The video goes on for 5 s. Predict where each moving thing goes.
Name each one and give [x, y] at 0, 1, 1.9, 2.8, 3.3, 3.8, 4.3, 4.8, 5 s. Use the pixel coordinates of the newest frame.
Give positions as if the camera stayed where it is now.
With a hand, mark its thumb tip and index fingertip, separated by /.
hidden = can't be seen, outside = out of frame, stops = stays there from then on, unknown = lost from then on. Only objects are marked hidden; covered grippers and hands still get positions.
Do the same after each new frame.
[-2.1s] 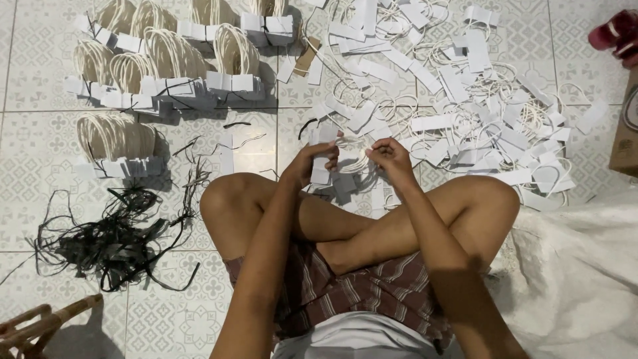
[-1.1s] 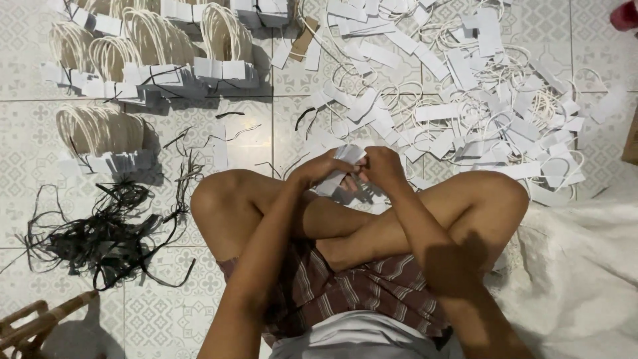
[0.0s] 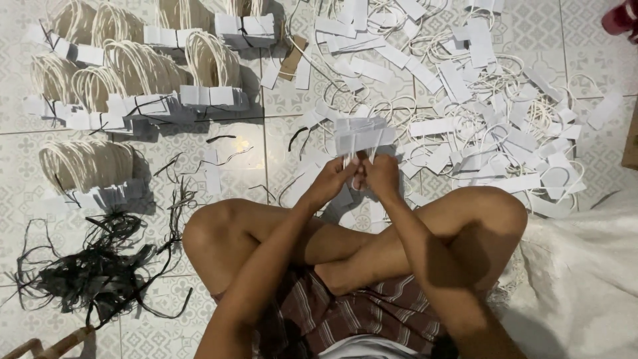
stack of white paper bag handles: [362, 142] [377, 156] [378, 162] [357, 176] [357, 191] [335, 165] [341, 177] [347, 176] [333, 150]
left hand: [361, 157]/[365, 175] [372, 183]/[363, 194] [373, 199]/[368, 203] [336, 150]/[354, 153] [377, 194]/[365, 157] [343, 155]/[330, 136] [352, 170]/[331, 153] [353, 187]/[350, 154] [341, 155]/[329, 150]
right hand: [364, 164]/[369, 172] [371, 159]/[372, 166] [367, 156]/[369, 162] [362, 172]/[367, 178] [366, 178]/[366, 180] [339, 189]/[348, 135] [331, 213]/[339, 147] [339, 213]/[333, 146] [364, 192]/[353, 125]

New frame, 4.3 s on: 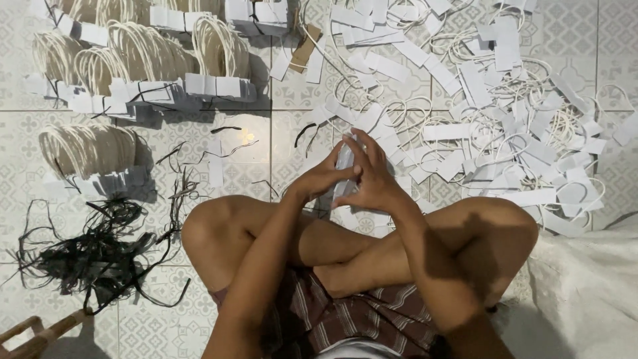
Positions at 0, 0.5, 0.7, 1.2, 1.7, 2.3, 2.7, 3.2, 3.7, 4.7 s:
stack of white paper bag handles: [346, 170] [352, 169] [339, 142] [310, 136] [306, 135] [320, 134] [311, 134] [312, 137] [315, 143] [309, 153]
white paper bag handle: hidden hidden hidden [374, 128] [370, 114] [342, 126] [331, 126] [330, 133] [334, 140] [344, 136]
left hand: [358, 164]/[338, 140] [358, 182]/[358, 144] [347, 149]/[335, 142] [302, 120]/[304, 120] [310, 122]/[303, 122] [339, 141]/[327, 126] [325, 134]/[313, 127] [325, 134]/[314, 132] [326, 142]/[314, 136] [305, 125]/[305, 135]
right hand: [332, 207]/[346, 138] [340, 209]/[339, 138] [368, 189]/[363, 115] [386, 130]/[387, 123] [403, 103]/[397, 99] [367, 124]/[375, 120] [364, 143]/[364, 140] [373, 120]/[366, 115] [372, 122]/[364, 111] [387, 110]/[384, 104]

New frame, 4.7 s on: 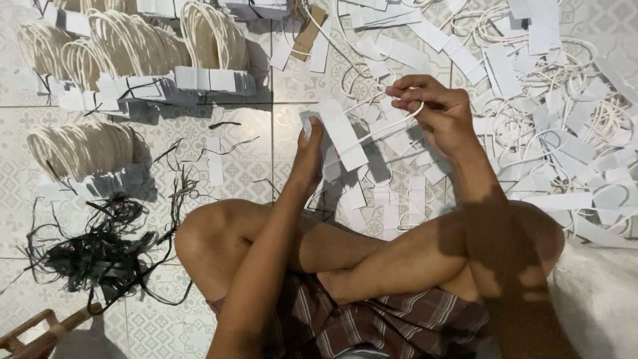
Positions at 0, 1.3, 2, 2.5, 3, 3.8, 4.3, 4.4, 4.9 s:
stack of white paper bag handles: [319, 145] [350, 152] [352, 169] [324, 145] [321, 142] [317, 140] [316, 140] [320, 142] [337, 149]
white paper bag handle: hidden hidden hidden hidden hidden [396, 142] [391, 136] [392, 139] [354, 151]
white paper bag handle: hidden hidden hidden hidden hidden hidden [427, 169] [431, 175] [403, 185]
left hand: [313, 117]/[316, 123] [358, 153]/[356, 126] [350, 159]/[366, 157] [316, 123]/[312, 139] [312, 116]/[319, 134] [322, 120]/[318, 135] [319, 120]/[319, 133] [324, 121]/[324, 131] [355, 149]/[349, 128]
right hand: [409, 99]/[404, 93] [381, 133]/[372, 132] [377, 151]/[378, 160] [425, 132]/[422, 116] [411, 154]/[417, 152] [420, 140]/[419, 126] [428, 128]/[424, 118] [426, 128]/[421, 118] [389, 143]/[385, 135]

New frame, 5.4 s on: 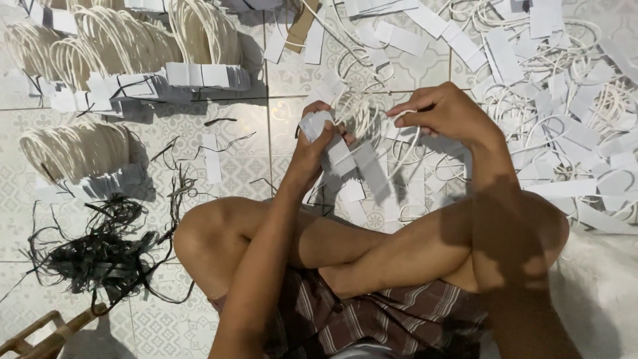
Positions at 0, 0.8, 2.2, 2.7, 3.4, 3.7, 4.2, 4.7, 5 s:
stack of white paper bag handles: [334, 138] [342, 142] [345, 153] [317, 147] [327, 146] [335, 145] [319, 131] [290, 138] [295, 144]
white paper bag handle: hidden hidden hidden hidden hidden hidden hidden [378, 156] [389, 138]
left hand: [330, 119]/[327, 107] [350, 143]/[336, 115] [338, 149]/[352, 128] [289, 113]/[293, 110] [323, 120]/[315, 106] [337, 127]/[321, 103] [328, 123]/[306, 95] [287, 118]/[269, 112] [298, 129]/[286, 113]
right hand: [398, 127]/[396, 113] [372, 122]/[371, 93] [375, 137]/[368, 144] [334, 194]/[317, 130] [335, 192]/[323, 123] [334, 195]/[329, 129] [353, 186]/[337, 119] [390, 180]/[384, 163] [393, 157]/[393, 148]

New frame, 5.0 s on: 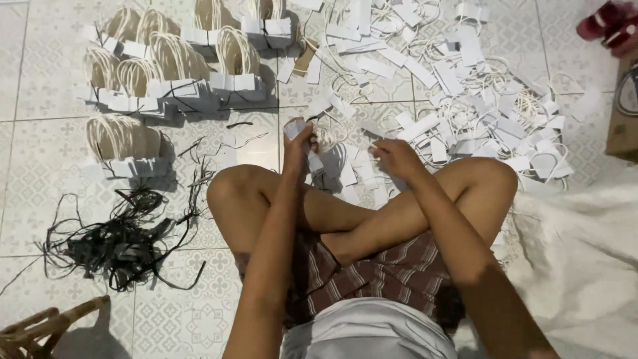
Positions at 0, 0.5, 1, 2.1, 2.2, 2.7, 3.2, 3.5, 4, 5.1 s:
stack of white paper bag handles: [305, 138] [326, 153] [347, 170] [330, 156] [332, 156] [334, 155] [331, 155] [331, 155] [339, 162] [347, 167]
white paper bag handle: [371, 140] [362, 157] hidden hidden hidden hidden hidden hidden hidden hidden
white paper bag handle: hidden hidden hidden hidden hidden [388, 171] [389, 149] [365, 135] [359, 145] hidden
white paper bag handle: hidden hidden hidden hidden hidden hidden [368, 123] [383, 113] [367, 128] [358, 145]
left hand: [310, 121]/[299, 118] [338, 142]/[327, 127] [350, 163]/[348, 141] [321, 141]/[330, 146] [322, 138]/[331, 145] [326, 135]/[330, 143] [328, 138]/[324, 132] [336, 146]/[328, 135] [353, 159]/[343, 139] [338, 174]/[350, 145]
right hand: [375, 152]/[374, 150] [409, 136]/[400, 140] [383, 163]/[390, 148] [405, 145]/[403, 141] [397, 140]/[398, 136] [385, 150]/[389, 147] [391, 128]/[389, 123] [404, 116]/[402, 121] [385, 144]/[388, 138] [376, 159]/[379, 157]

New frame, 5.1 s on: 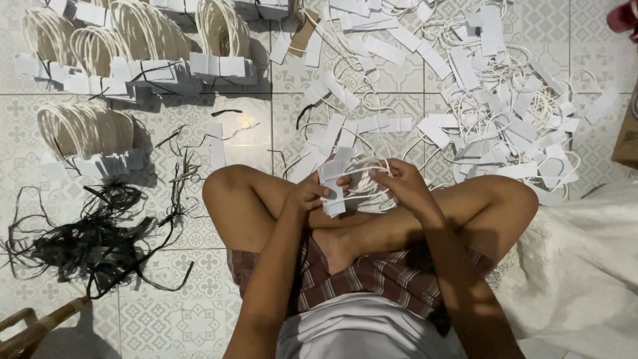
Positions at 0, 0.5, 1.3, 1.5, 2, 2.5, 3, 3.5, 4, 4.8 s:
stack of white paper bag handles: [341, 184] [328, 173] [322, 168] [326, 173] [341, 187] [343, 202] [352, 211] [351, 228] [278, 170] [282, 163]
white paper bag handle: [353, 158] [388, 155] [408, 176] [411, 170] [348, 199] hidden hidden hidden hidden hidden
left hand: [330, 195]/[345, 159] [296, 150]/[321, 165] [293, 146]/[309, 144] [291, 152]/[311, 147] [318, 183]/[336, 155] [354, 195]/[342, 165] [380, 240]/[357, 165] [368, 248]/[357, 178] [273, 157]/[266, 156] [269, 150]/[268, 162]
right hand: [374, 176]/[376, 171] [444, 149]/[427, 147] [422, 161]/[416, 156] [440, 153]/[428, 149] [395, 169]/[379, 168] [353, 265]/[364, 186] [341, 261]/[364, 198] [338, 263]/[342, 217] [365, 189]/[371, 154] [345, 161]/[343, 152]

